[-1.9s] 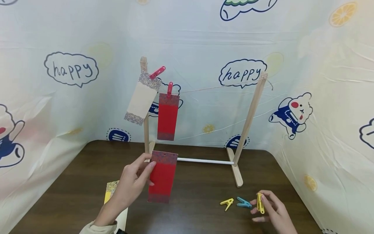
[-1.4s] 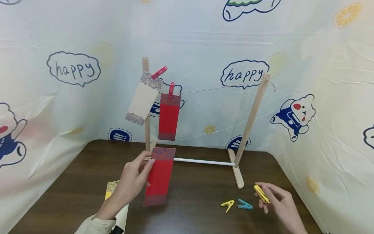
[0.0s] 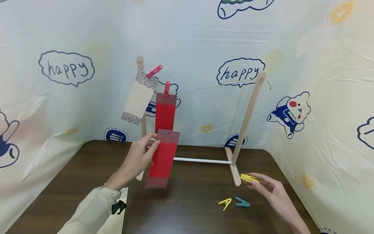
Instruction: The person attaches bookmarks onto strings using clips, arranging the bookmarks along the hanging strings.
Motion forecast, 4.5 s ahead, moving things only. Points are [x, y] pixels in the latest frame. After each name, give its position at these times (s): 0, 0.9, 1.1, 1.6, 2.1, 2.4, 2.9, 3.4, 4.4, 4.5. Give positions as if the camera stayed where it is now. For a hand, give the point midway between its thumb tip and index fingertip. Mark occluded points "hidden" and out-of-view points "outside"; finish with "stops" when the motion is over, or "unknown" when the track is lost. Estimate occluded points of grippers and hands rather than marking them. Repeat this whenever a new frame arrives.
red bookmark: [163, 159] [174, 142] [177, 139] [182, 136] [190, 131] [193, 129] [193, 126] [190, 124] stops
yellow clip: [250, 179] [252, 151] [250, 144] [243, 123] [227, 100] [220, 91] [203, 81] [191, 82] [189, 88] [188, 89]
left hand: [156, 142] [167, 126] [169, 123] [174, 119] [179, 113] [180, 111] [181, 109] [179, 109] stops
right hand: [245, 178] [250, 152] [248, 145] [241, 122] [223, 100] [214, 90] [197, 80] [183, 80] [179, 84] [179, 84]

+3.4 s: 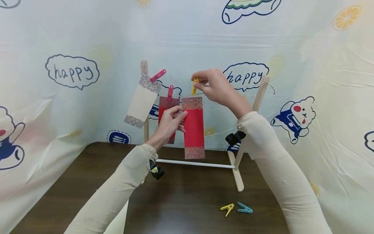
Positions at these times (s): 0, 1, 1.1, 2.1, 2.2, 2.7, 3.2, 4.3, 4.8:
yellow clip: [195, 86] [192, 92] [192, 92] [193, 98] stops
left hand: [182, 112] [181, 112] [181, 112] [174, 132] [172, 136] [149, 166] [129, 184] [119, 198] [113, 197]
right hand: [187, 84] [183, 88] [182, 88] [186, 94] [189, 98] [211, 133] [225, 165] [241, 192] [237, 194]

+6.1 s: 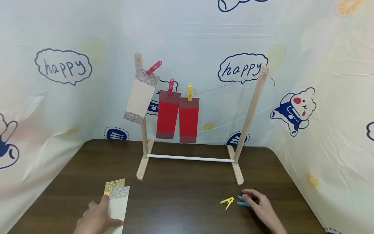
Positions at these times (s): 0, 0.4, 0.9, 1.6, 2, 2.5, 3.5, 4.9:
cream bookmark: [119, 211] [117, 211] [132, 199] [128, 205] [129, 205] [132, 198] [150, 177] [159, 175]
blue clip: [243, 201] [243, 202] [244, 202] [243, 201] [243, 202] [243, 201] [245, 201] [251, 189]
left hand: [108, 213] [108, 214] [122, 196] [128, 190] [131, 182] [135, 174] [144, 159] [149, 158]
right hand: [237, 193] [237, 193] [237, 194] [238, 193] [238, 194] [237, 195] [239, 201] [245, 183]

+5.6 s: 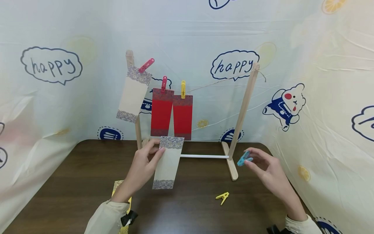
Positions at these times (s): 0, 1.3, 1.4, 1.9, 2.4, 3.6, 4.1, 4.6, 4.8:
cream bookmark: [168, 163] [196, 146] [199, 145] [206, 136] [212, 129] [212, 118] [210, 118] [208, 119] [208, 120]
blue clip: [244, 159] [246, 131] [244, 127] [235, 107] [224, 93] [204, 80] [206, 85] stops
left hand: [159, 147] [188, 129] [190, 127] [195, 117] [199, 109] [198, 104] stops
right hand: [240, 158] [241, 132] [239, 128] [230, 107] [217, 91] [196, 76] [197, 80] [197, 83] [197, 84]

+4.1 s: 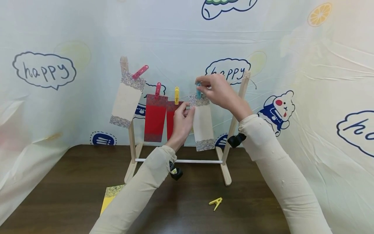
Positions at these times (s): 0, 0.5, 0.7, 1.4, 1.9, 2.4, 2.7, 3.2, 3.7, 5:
yellow bookmark: [108, 201] [108, 201] [108, 201] [108, 201] [108, 201] [108, 201] [108, 201] [108, 201] [108, 201] [111, 217]
left hand: [190, 107] [189, 109] [189, 109] [183, 134] [169, 146] [153, 157] [144, 164] [136, 174] [129, 184] [105, 196]
right hand: [191, 86] [190, 88] [190, 89] [195, 90] [203, 102] [209, 126] [211, 137] [211, 150] [210, 166] [212, 195]

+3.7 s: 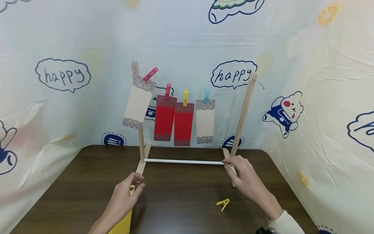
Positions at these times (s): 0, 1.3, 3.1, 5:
yellow bookmark: [124, 222] [123, 212] [122, 214] [139, 213]
yellow clip: [224, 203] [223, 203] [223, 203] [237, 196]
left hand: [139, 182] [116, 194] [106, 190] [131, 213]
right hand: [218, 166] [220, 195] [220, 202] [227, 191]

